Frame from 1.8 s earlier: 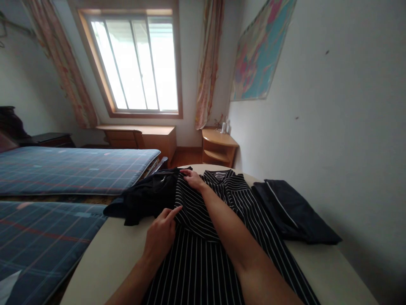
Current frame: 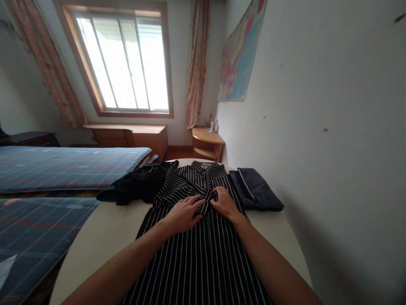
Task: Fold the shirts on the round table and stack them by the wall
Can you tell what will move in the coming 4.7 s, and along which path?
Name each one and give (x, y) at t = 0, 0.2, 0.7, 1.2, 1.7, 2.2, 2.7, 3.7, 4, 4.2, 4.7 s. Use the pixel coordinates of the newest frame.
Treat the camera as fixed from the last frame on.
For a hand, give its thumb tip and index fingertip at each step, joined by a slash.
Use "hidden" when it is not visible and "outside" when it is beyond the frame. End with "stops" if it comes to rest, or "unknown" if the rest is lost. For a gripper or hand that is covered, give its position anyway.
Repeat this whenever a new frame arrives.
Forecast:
black shirt with white stripes: (195, 227) (197, 228) (198, 231) (199, 231) (193, 229) (193, 226) (192, 223) (207, 220) (208, 221) (208, 221) (203, 220)
left hand: (200, 215)/(206, 200) (209, 210)/(210, 195) (212, 214)/(212, 198) (205, 203)/(205, 194) (157, 199)/(156, 193) (158, 195)/(161, 191) (167, 199)/(173, 195) (201, 204)/(208, 198) (206, 212)/(206, 198) (207, 213)/(205, 199) (200, 203)/(200, 192)
right hand: (213, 198)/(212, 192) (213, 195)/(213, 193) (217, 189)/(216, 188) (208, 197)/(205, 191) (197, 195)/(198, 188) (182, 190)/(187, 190) (167, 185)/(174, 172) (202, 179)/(200, 169) (205, 180)/(202, 172) (208, 180)/(205, 178) (202, 197)/(206, 185)

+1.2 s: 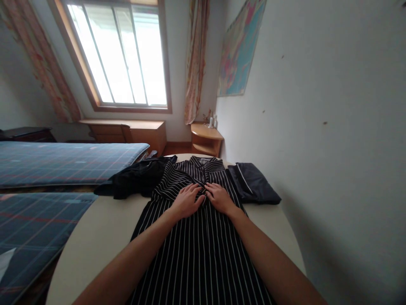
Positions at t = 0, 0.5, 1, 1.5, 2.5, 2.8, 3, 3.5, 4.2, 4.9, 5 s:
black shirt with white stripes: (197, 224) (191, 222) (191, 220) (190, 217) (205, 214) (206, 214) (206, 215) (201, 214) (199, 221) stops
left hand: (203, 197)/(203, 188) (155, 193)/(154, 188) (156, 189)/(159, 186) (165, 193)/(171, 189) (199, 197)/(206, 192) (204, 206)/(204, 192) (205, 207)/(203, 193) (198, 197)/(198, 187) (174, 235)/(176, 223) (171, 281)/(195, 239) (171, 284)/(196, 252)
right hand: (206, 191)/(203, 186) (195, 189)/(197, 182) (180, 184)/(185, 184) (165, 180)/(172, 167) (200, 174)/(198, 164) (203, 175)/(200, 167) (206, 174)/(203, 173) (200, 191)/(204, 180) (203, 196)/(197, 194) stops

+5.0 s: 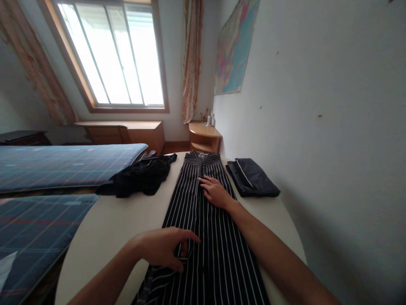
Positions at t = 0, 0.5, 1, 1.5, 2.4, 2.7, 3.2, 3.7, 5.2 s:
black shirt with white stripes: (203, 218) (203, 219) (204, 218) (204, 217) (203, 215) (200, 215) (202, 227) (202, 223) (203, 234)
left hand: (179, 274)/(200, 244) (193, 286)/(201, 276) (203, 251)/(213, 223) (207, 249)/(218, 249) (215, 260)/(223, 234) (207, 239)/(214, 222) (205, 241)/(213, 223) (203, 228)/(208, 212) outside/(176, 300)
right hand: (204, 192)/(198, 187) (206, 190)/(201, 188) (209, 188)/(205, 184) (212, 186)/(205, 184) (202, 194)/(205, 184) (204, 189)/(205, 182) (211, 222)/(210, 207) (223, 252)/(220, 242) outside/(247, 282)

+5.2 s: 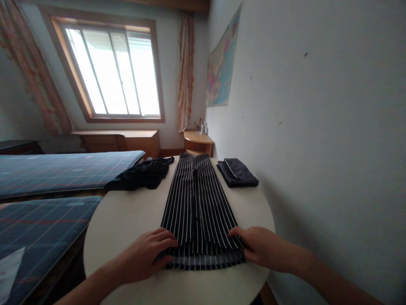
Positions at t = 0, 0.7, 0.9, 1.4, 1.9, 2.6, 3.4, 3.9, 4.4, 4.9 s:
black shirt with white stripes: (198, 207) (197, 207) (197, 207) (195, 206) (195, 206) (198, 195) (198, 207) (199, 217) (199, 210) (199, 201)
left hand: (169, 257)/(179, 250) (197, 239)/(200, 241) (183, 258)/(193, 239) (143, 259)/(166, 245) (150, 248)/(175, 240) (163, 206)/(174, 199) (170, 218)/(176, 212) (171, 226)/(173, 223) (176, 201)/(177, 198) (178, 188)/(181, 187)
right hand: (246, 250)/(230, 237) (228, 260)/(214, 234) (221, 269)/(210, 239) (225, 249)/(210, 243) (232, 248)/(211, 237) (228, 203)/(223, 204) (219, 213)/(218, 208) (221, 226)/(219, 221) (220, 203)/(220, 201) (211, 184)/(209, 181)

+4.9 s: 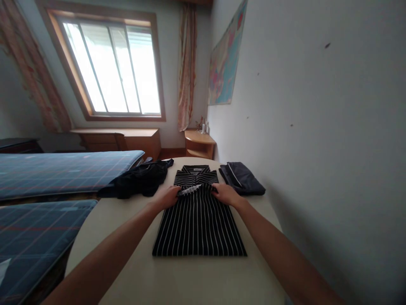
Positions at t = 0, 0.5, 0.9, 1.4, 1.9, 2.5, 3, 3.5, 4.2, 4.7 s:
black shirt with white stripes: (199, 212) (201, 246) (200, 246) (201, 240) (202, 248) (201, 240) (199, 236) (197, 230) (193, 228) (187, 219)
left hand: (176, 196)/(179, 195) (172, 225)/(172, 224) (179, 216)/(180, 218) (180, 205)/(184, 206) (178, 217)/(178, 219) (175, 186)/(177, 187) (180, 192)/(186, 189) (181, 185)/(184, 181) (195, 228)/(202, 211) (203, 263)/(211, 231)
right hand: (212, 192)/(211, 189) (217, 226)/(216, 220) (217, 217)/(214, 215) (212, 203)/(210, 200) (214, 217)/(212, 215) (212, 183)/(211, 184) (206, 191)/(202, 188) (202, 185)/(199, 182) (198, 194)/(200, 186) (204, 193)/(213, 187)

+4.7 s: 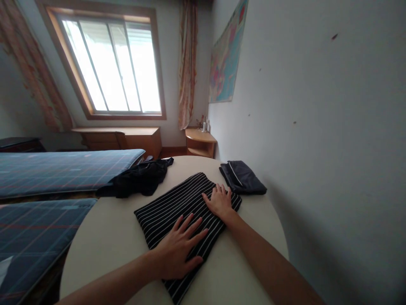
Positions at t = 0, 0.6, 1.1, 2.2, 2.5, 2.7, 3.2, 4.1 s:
black shirt with white stripes: (187, 219) (189, 218) (190, 217) (191, 222) (194, 220) (197, 220) (199, 214) (179, 225)
left hand: (202, 264)/(210, 232) (184, 220)/(186, 204) (186, 203)/(182, 191) (198, 227)/(198, 204) (199, 225)/(198, 204) (196, 223)/(196, 205) (176, 197)/(179, 197) unknown
right hand: (204, 192)/(213, 187) (195, 200)/(200, 192) (211, 195)/(216, 186) (222, 194)/(219, 188) (224, 192)/(221, 185) (227, 189)/(223, 183) (217, 177)/(212, 169) (162, 211)/(158, 208)

